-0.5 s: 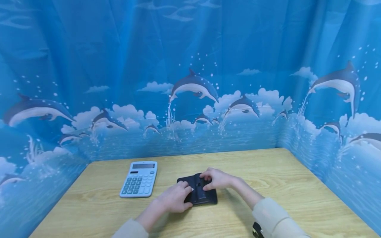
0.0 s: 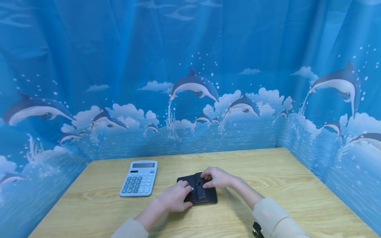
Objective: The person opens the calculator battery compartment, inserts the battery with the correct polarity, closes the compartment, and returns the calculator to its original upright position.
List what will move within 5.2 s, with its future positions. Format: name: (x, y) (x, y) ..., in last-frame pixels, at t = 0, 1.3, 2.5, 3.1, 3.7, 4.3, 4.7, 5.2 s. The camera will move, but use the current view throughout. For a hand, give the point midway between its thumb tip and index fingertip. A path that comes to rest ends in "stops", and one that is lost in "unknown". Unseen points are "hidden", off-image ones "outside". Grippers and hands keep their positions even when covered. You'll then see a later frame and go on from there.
black calculator: (197, 189) (197, 189) (197, 189) (196, 187) (195, 186) (194, 183) (192, 182) (185, 176)
left hand: (192, 198) (184, 199) (183, 198) (181, 196) (179, 192) (179, 185) (175, 183) (168, 180)
right hand: (201, 183) (214, 188) (213, 180) (213, 179) (214, 180) (214, 179) (211, 176) (203, 167)

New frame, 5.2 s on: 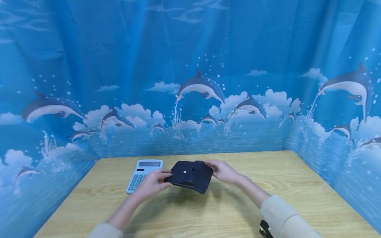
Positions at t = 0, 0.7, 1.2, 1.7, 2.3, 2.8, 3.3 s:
black calculator: (189, 176) (178, 168) (166, 171) (160, 174) (152, 191) (141, 205) hidden
left hand: (173, 179) (161, 171) (147, 169) (139, 174) (134, 191) (122, 202) unknown
right hand: (208, 167) (199, 169) (184, 171) (179, 172) (170, 180) (159, 191) unknown

